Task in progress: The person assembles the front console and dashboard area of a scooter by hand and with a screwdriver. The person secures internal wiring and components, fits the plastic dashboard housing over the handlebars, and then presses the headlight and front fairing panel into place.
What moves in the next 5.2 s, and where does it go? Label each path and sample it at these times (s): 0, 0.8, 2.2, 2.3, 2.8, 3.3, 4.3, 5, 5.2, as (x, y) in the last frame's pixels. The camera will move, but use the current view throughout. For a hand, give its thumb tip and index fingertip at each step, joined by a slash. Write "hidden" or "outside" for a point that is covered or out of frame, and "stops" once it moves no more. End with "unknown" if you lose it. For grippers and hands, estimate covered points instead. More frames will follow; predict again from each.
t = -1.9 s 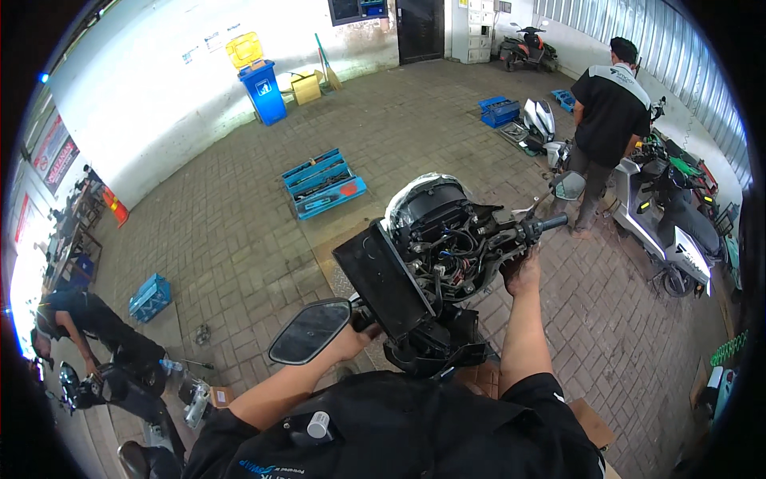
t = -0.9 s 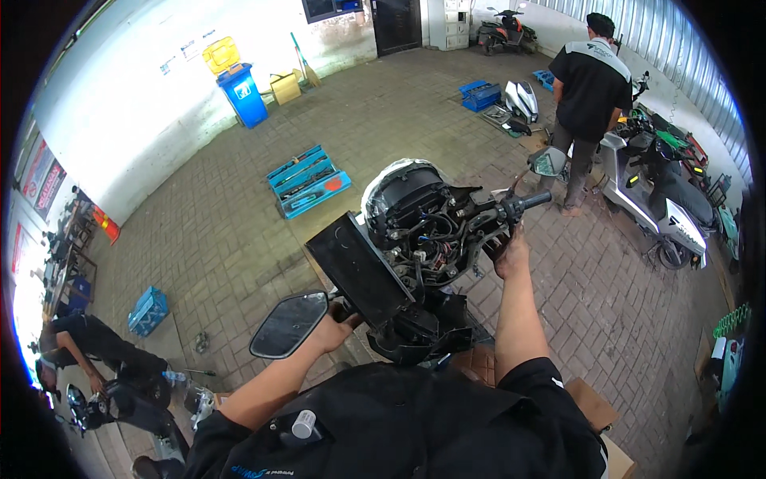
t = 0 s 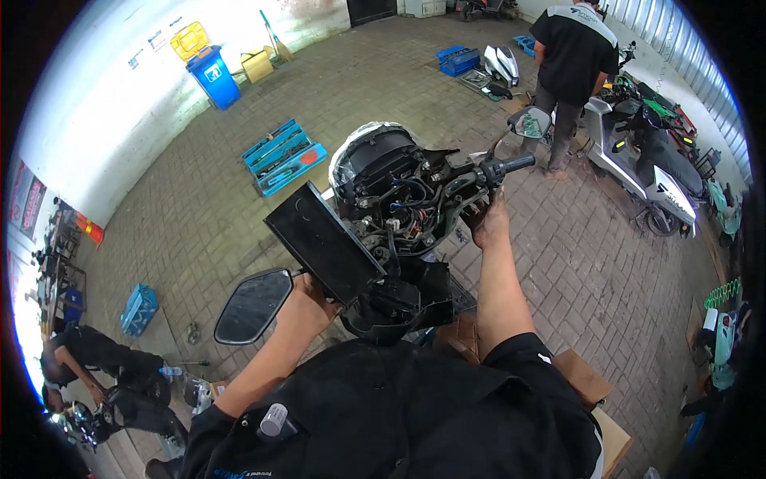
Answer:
black dashboard housing with display: (397, 309) (397, 309) (412, 341) (426, 336) (459, 263) (434, 188) (400, 195) (398, 168) (401, 171)
left hand: (335, 302)/(330, 276) (298, 323)/(291, 282) (259, 327)/(268, 322) (253, 322)/(264, 320) (253, 287)/(261, 280) (224, 210)/(231, 192) (332, 196)/(330, 180) (331, 204)/(331, 200) (331, 205)/(331, 210)
right hand: (502, 185)/(484, 180) (483, 226)/(477, 231) (464, 359)/(487, 324) (482, 358)/(507, 315) (511, 262)/(526, 191) (405, 145)/(428, 132) (315, 119)/(327, 106) (481, 151)/(509, 141) (471, 151)/(500, 143)

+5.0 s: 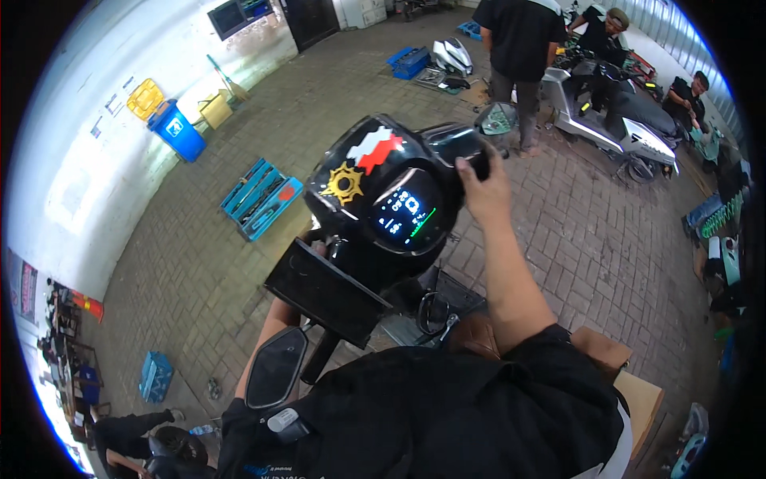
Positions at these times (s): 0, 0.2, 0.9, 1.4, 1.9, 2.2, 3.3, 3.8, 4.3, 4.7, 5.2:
black dashboard housing with display: (383, 198) (386, 200) (383, 208) (382, 210) (385, 211) (376, 214) (382, 217) (382, 221) (385, 220) (392, 208) (385, 210)
left hand: (325, 245)/(324, 239) (325, 246)/(327, 250) (324, 244)/(323, 251) (317, 234)/(326, 243) (315, 266)/(317, 261) (310, 280)/(312, 273) (319, 279)/(320, 270) (327, 274)/(329, 262) (346, 254)/(350, 237) (348, 258)/(351, 240) (351, 257)/(347, 233)
right hand: (460, 162)/(484, 144) (449, 163)/(475, 147) (446, 174)/(467, 160) (447, 179)/(467, 165) (441, 190)/(462, 168) (440, 185)/(450, 164) (474, 143)/(452, 155) (420, 92)/(418, 118) (411, 104)/(398, 141) (491, 197)/(451, 230) (470, 242)/(438, 260)

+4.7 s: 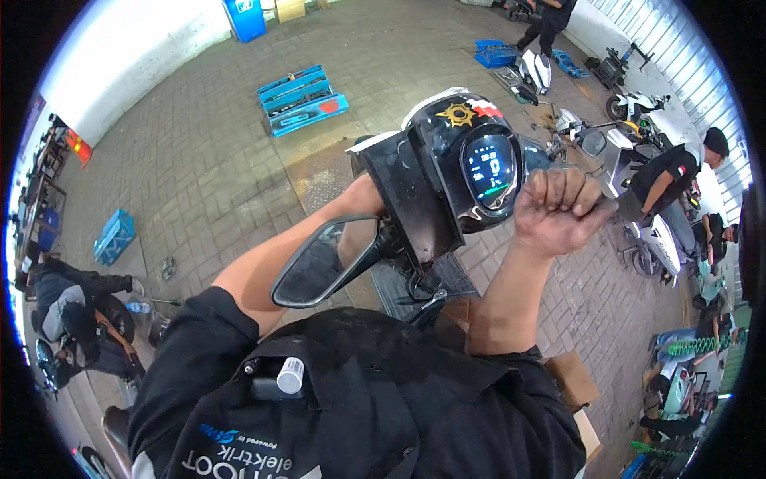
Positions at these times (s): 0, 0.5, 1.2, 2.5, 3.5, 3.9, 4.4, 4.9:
black dashboard housing with display: (473, 162) (487, 158) (478, 138) (462, 112) (480, 153) (501, 170) (487, 174) (443, 139)
left hand: (408, 184)/(417, 170) (417, 184)/(420, 160) (371, 135)/(388, 124) (363, 132)/(370, 119) (393, 167)/(397, 157) (445, 201)/(438, 195) (420, 159)/(430, 180) (412, 134)/(424, 126)
right hand: (597, 198)/(552, 205) (553, 225)/(516, 227) (447, 215)/(409, 202) (460, 253)/(452, 247) (443, 208)/(459, 220) (471, 247)/(460, 241) (586, 178)/(579, 175) (461, 66)/(476, 50)

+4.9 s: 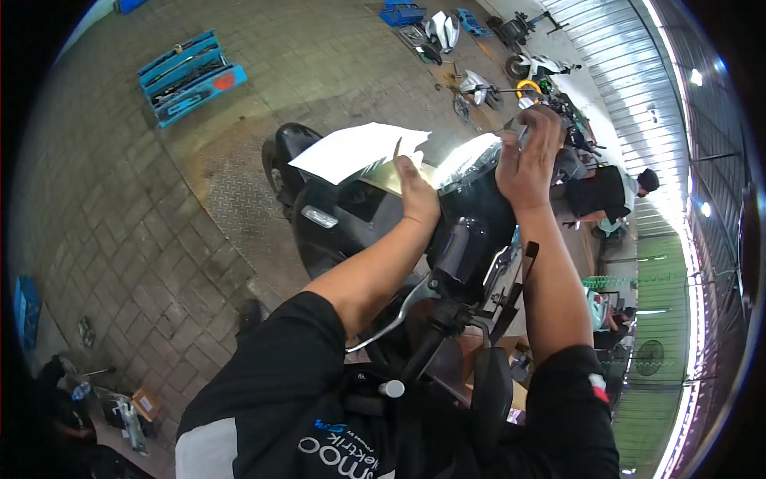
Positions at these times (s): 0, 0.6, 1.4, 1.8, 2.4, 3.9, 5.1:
black dashboard housing with display: (488, 204) (500, 220) stops
black headlight trim ring: (373, 274) (373, 274) (373, 274) (373, 274) (371, 280) (260, 153) (464, 124)
left hand: (397, 154)/(398, 136) (346, 174)/(356, 160) (344, 364)/(317, 302) (323, 394)/(287, 378) (353, 378)/(340, 316) (236, 120)/(246, 112) (418, 116)/(462, 115)
right hand: (525, 124)/(540, 106) (558, 155)/(555, 141) (337, 308)/(345, 300) (330, 287)/(343, 283) (340, 292)/(350, 292) (283, 203)/(294, 193) (402, 167)/(451, 176)

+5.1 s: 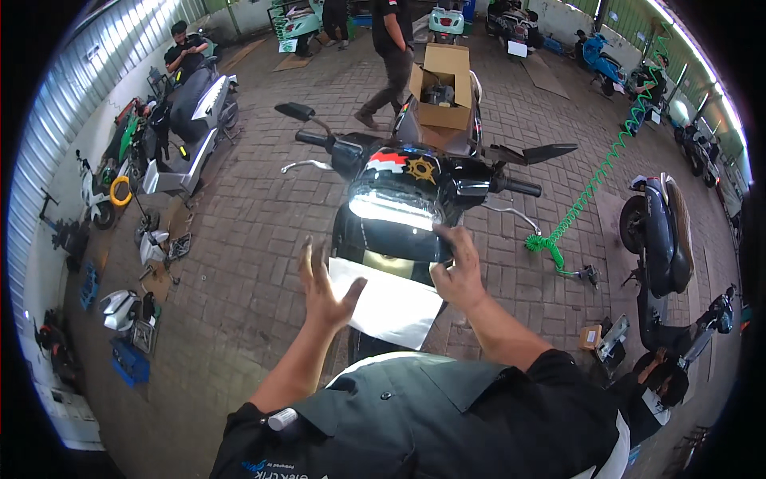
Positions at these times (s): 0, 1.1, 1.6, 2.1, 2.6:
black headlight trim ring: (393, 239) (386, 206) (400, 205) (404, 211) (412, 219)
left hand: (366, 281)/(324, 246) (365, 227)/(362, 199) (377, 219)/(389, 181) (367, 210)/(389, 180) (377, 220)/(400, 189)
right hand: (440, 264)/(435, 228) (406, 228)/(442, 198) (419, 225)/(454, 186) (494, 206)/(502, 199) (486, 246)/(492, 234)

